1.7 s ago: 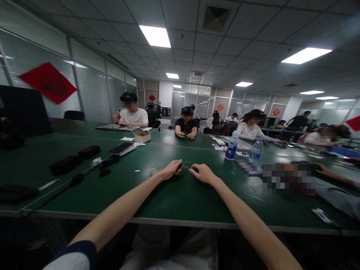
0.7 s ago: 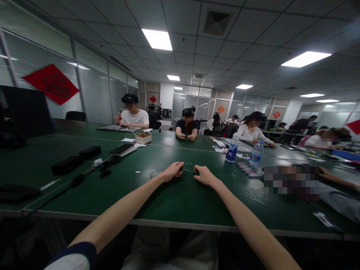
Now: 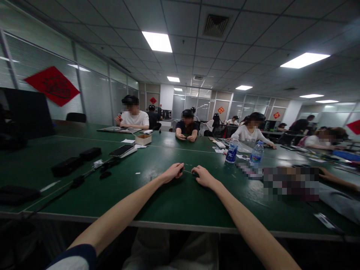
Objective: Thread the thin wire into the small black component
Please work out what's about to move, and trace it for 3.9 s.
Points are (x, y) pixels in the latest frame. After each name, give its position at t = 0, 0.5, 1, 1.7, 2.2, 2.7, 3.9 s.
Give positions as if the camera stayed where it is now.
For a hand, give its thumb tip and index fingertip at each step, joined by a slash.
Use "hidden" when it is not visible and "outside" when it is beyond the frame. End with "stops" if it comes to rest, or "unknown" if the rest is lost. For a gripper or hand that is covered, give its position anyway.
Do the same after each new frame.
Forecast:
thin metal wire tool with black handle: (192, 173) (193, 173) (191, 172) (191, 172) (189, 170) (200, 164) (193, 172)
right hand: (198, 178)/(192, 173) (199, 177)/(192, 175) (193, 177)/(190, 175) (191, 174)/(189, 173) (190, 173)/(189, 172) (201, 168)/(201, 169) (193, 174)/(192, 174)

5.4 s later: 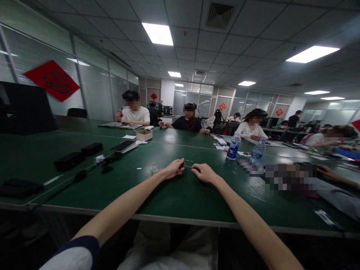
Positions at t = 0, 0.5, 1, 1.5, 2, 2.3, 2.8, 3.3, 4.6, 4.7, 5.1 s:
thin metal wire tool with black handle: (194, 168) (194, 167) (193, 167) (200, 160) (195, 167) stops
right hand: (193, 170)/(192, 170) (193, 169)/(192, 169) (193, 168)/(193, 168) (201, 162)/(202, 164) (196, 168)/(195, 168) (195, 168)/(194, 168) stops

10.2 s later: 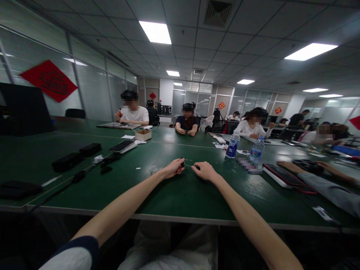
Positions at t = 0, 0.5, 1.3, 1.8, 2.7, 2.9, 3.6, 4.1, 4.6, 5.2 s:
thin metal wire tool with black handle: (194, 167) (194, 167) (194, 167) (194, 167) (194, 166) (194, 166) (203, 162) (197, 165) stops
right hand: (192, 167)/(194, 169) (193, 167)/(194, 168) (192, 167)/(194, 168) (192, 166)/(195, 168) (192, 166)/(195, 167) (192, 166)/(195, 167) (201, 162)/(204, 165) (195, 165)/(196, 167) stops

